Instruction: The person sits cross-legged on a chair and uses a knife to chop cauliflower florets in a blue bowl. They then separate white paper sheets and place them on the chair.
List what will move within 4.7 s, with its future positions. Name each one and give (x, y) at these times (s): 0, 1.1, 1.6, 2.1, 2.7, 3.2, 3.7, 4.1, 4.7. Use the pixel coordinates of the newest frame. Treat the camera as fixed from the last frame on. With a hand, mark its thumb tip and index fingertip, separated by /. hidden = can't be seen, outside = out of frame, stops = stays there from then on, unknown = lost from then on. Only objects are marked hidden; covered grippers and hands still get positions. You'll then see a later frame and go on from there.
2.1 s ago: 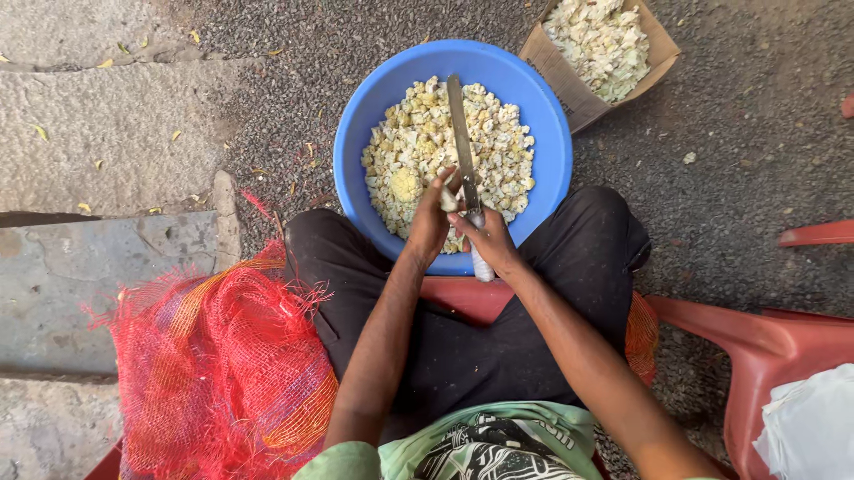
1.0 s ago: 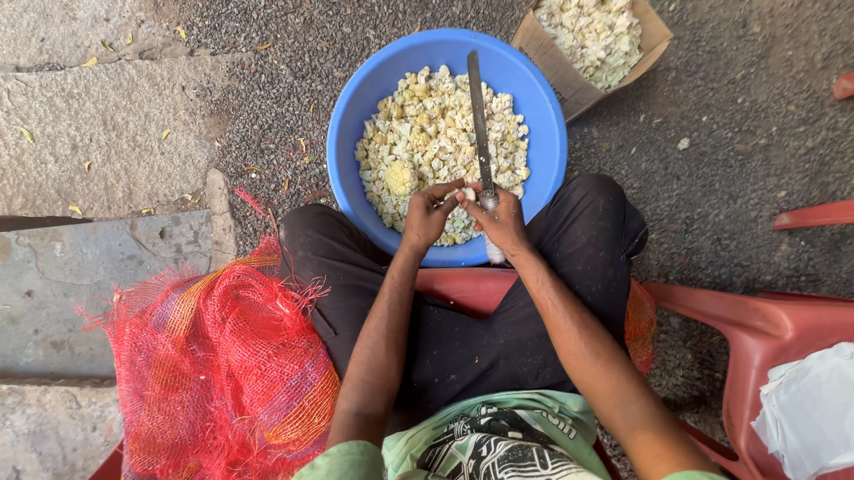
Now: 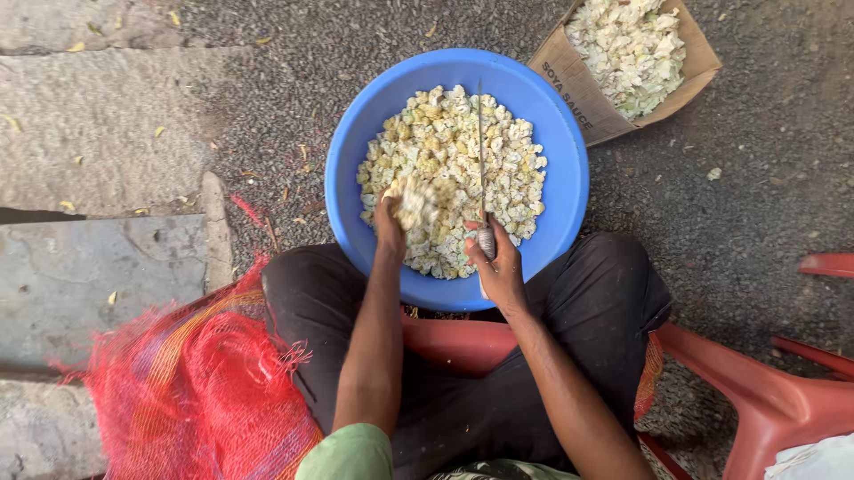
long knife: (482, 173) (539, 208) (500, 218) (434, 287) (497, 225) (480, 222) (416, 241) (492, 216) (413, 228)
large cauliflower chunk: (416, 204) (449, 230) (426, 183) (412, 194) stops
small cauliflower floret: hidden hidden (443, 227) (439, 238) (465, 217) (448, 223) (441, 223) (456, 225) (439, 217)
left hand: (387, 192)/(384, 183) (431, 208)/(443, 193) (428, 218)/(437, 200) (433, 214)/(440, 211) (452, 215)/(481, 217) (451, 219)/(451, 208) (433, 203)/(443, 197) (440, 213)/(458, 202) (426, 205)/(434, 190)
right hand: (471, 243)/(482, 212) (486, 239)/(484, 230) (477, 246)/(475, 237) (447, 280)/(452, 261) (467, 250)/(470, 244) (478, 241)/(474, 237) (447, 263)/(458, 247) (466, 238)/(467, 229) (445, 263)/(460, 243)

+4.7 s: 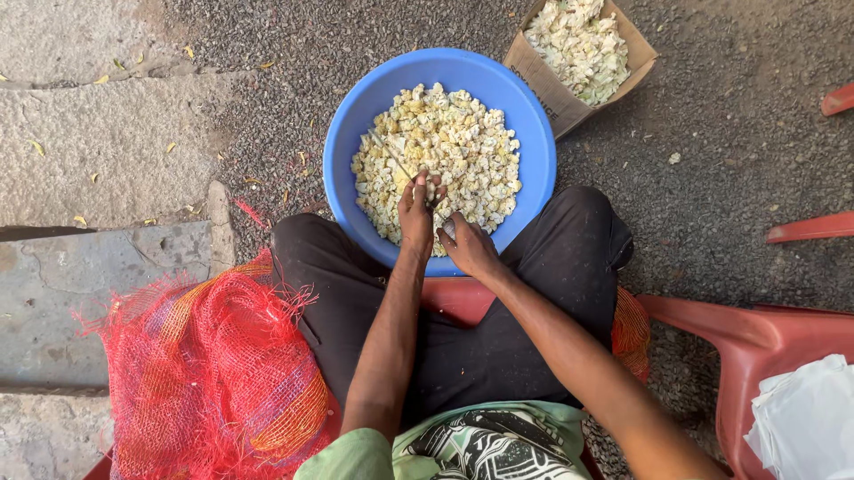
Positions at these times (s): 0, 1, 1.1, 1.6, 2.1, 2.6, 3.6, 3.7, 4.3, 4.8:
long knife: (407, 176) (501, 163) (503, 166) (507, 153) (493, 138) (458, 137) stops
stack of white paper sheets: (805, 421) (805, 421) (805, 421) (805, 421) (805, 421) (805, 421) (688, 364) (655, 346) (637, 335) (623, 337)
left hand: (420, 180)/(427, 171) (463, 151)/(456, 137) (458, 150)/(457, 143) (507, 59)/(499, 50) (525, 143)/(527, 135) (695, 322)/(701, 318) (630, 340)/(602, 289) (611, 316)/(596, 272) (618, 318)/(607, 274) (597, 311)/(593, 280)
right hand: (441, 234)/(453, 218) (480, 195)/(471, 195) (480, 196)/(472, 196) (484, 181)/(475, 182) (500, 187)/(517, 165) (791, 405)/(828, 433) (705, 373)/(743, 386) (662, 355)/(703, 364) (634, 337)/(661, 348) (634, 342)/(650, 330)

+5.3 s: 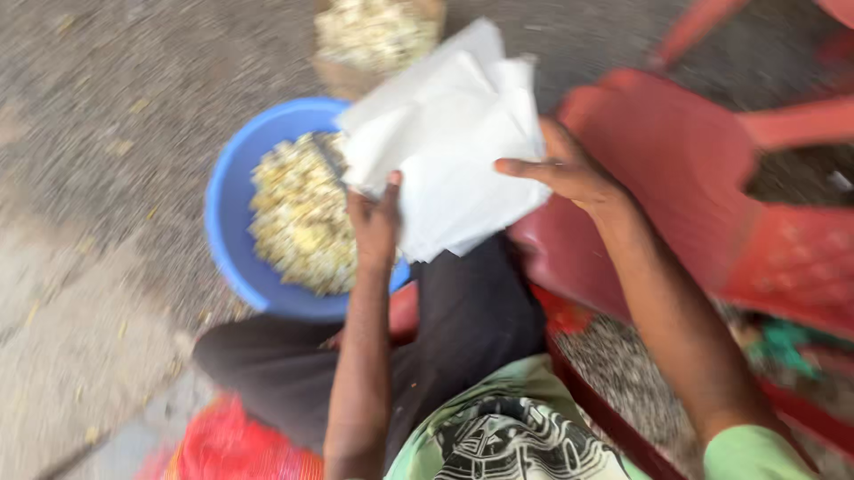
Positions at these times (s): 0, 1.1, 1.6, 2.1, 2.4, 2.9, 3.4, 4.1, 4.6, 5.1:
stack of white paper sheets: (447, 144) (311, 245) stops
white paper sheet: hidden (409, 164) (612, 216) (605, 235) stops
white paper sheet: hidden hidden hidden hidden hidden (362, 175) (414, 190) (393, 197) (385, 203) (452, 200)
left hand: (397, 178)/(383, 163) (418, 173)/(415, 164) (588, 198)/(574, 184) (332, 252)/(308, 252) (342, 253)/(311, 249) (342, 201)/(348, 203) (381, 201)/(380, 206) (325, 224)/(285, 216) (366, 220)/(361, 208) (422, 204)/(421, 202)
right hand: (501, 169)/(498, 132) (469, 146)/(473, 120) (637, 219)/(687, 205) (335, 218)/(330, 208) (350, 250)/(352, 235) (389, 155)/(386, 148) (452, 174)/(450, 158) (433, 166)/(432, 150) (423, 178)/(434, 142) (507, 191)/(512, 173)

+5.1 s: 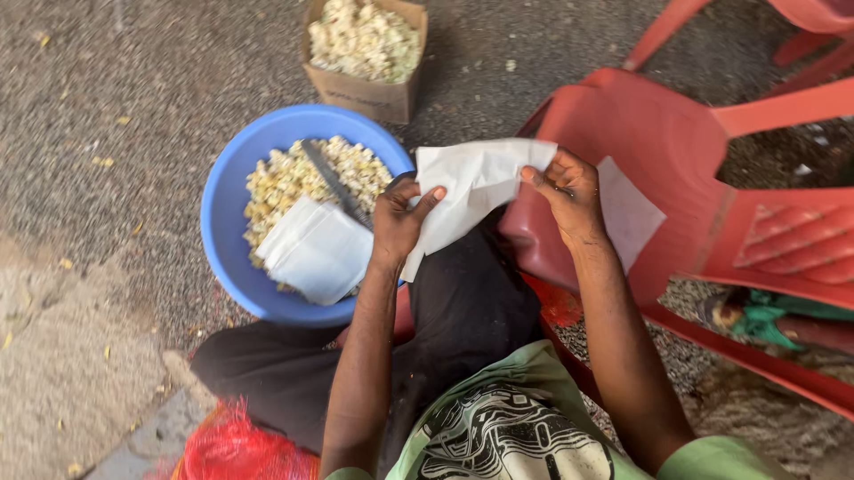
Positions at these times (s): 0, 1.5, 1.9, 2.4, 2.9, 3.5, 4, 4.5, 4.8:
white paper sheet: (474, 187) (564, 160) (651, 165) (684, 179) (744, 133) stops
white paper sheet: hidden hidden (526, 174) (514, 155) (563, 184) (556, 184) (572, 184) (585, 192) (584, 199)
left hand: (444, 194)/(441, 192) (477, 181)/(458, 179) (514, 171)/(500, 171) (513, 157)/(501, 164) (565, 190)/(558, 187) (576, 175)/(565, 140) (559, 184)/(554, 183) (564, 194)/(558, 185) (570, 188)/(560, 159)
right hand: (525, 176)/(529, 159) (558, 151)/(556, 134) (638, 179)/(639, 194) (593, 237)/(635, 216) (592, 219)/(620, 185) (616, 196)/(636, 190) (609, 200)/(614, 190) (621, 201)/(627, 186) (609, 207)/(609, 205)

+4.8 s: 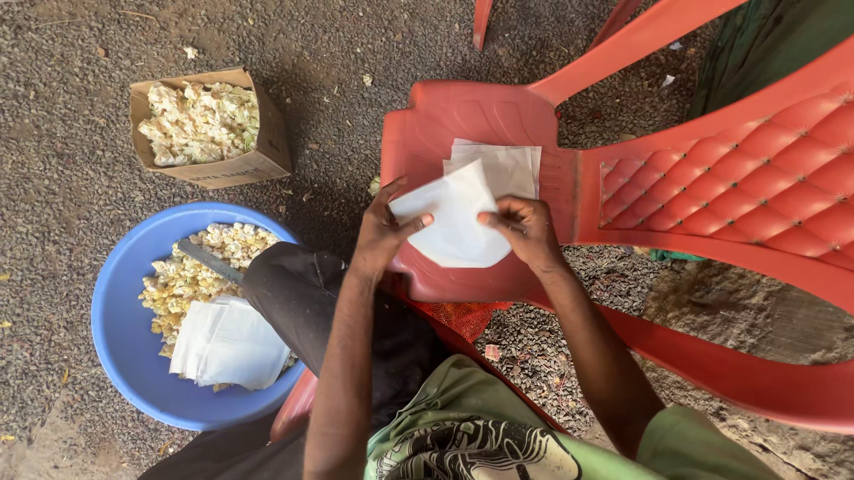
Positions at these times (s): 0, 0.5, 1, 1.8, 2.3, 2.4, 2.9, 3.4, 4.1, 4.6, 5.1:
white paper sheet: (454, 217) (448, 214) (450, 260) (428, 232) (446, 180) (433, 210) (405, 218) (373, 287) (457, 223) (356, 294) (330, 306)
left hand: (430, 217)/(415, 188) (414, 227)/(390, 188) (424, 250)/(418, 235) (405, 237)/(388, 244) (369, 234)/(356, 221) (369, 240)/(357, 218) (319, 253)/(322, 248) (292, 313)/(296, 293) (212, 298)/(231, 281) (274, 267)/(301, 275) (274, 274)/(308, 251)
right hand: (483, 215)/(484, 211) (480, 217)/(480, 201) (465, 254)/(473, 231) (470, 219)/(469, 205) (505, 190)/(509, 190) (515, 193)/(511, 196) (491, 204)/(488, 195) (379, 259)/(380, 251) (418, 166)/(414, 171) (292, 252)/(281, 277) (269, 241)/(262, 209)

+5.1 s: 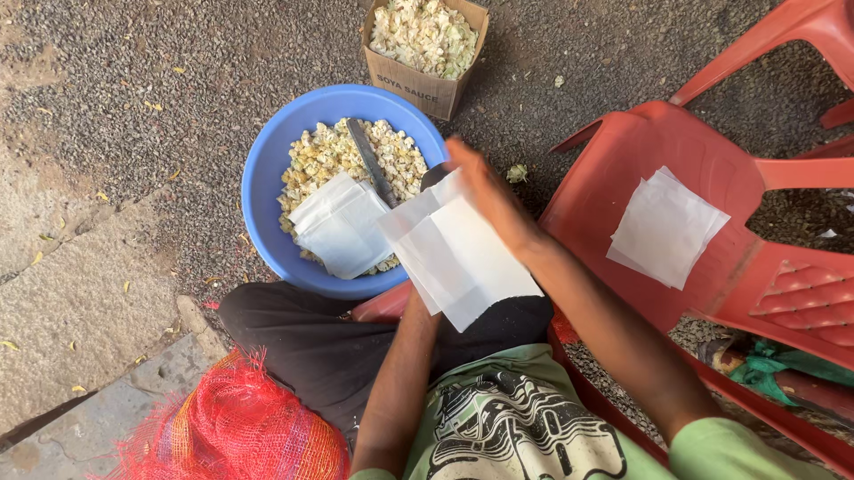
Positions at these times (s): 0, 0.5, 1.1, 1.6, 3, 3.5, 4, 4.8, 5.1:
white paper sheet: (460, 249) (566, 206) (660, 240) stops
white paper sheet: hidden hidden hidden hidden (496, 210) (495, 221) (494, 221) (498, 252) (519, 256)
left hand: (422, 199)/(460, 196) (537, 209)/(538, 199) (404, 209)/(396, 202) (365, 248)/(347, 251) (472, 219)/(468, 218) (457, 217)/(453, 225) (463, 228)/(456, 221) (479, 236)/(476, 229) (495, 240)/(491, 226)
right hand: (482, 163)/(457, 140) (600, 203)/(611, 190) (474, 172)/(471, 164) (371, 242)/(364, 225) (543, 203)/(544, 216) (520, 225)/(525, 211) (547, 200)/(544, 201) (561, 220)/(563, 199) (570, 224)/(573, 214)

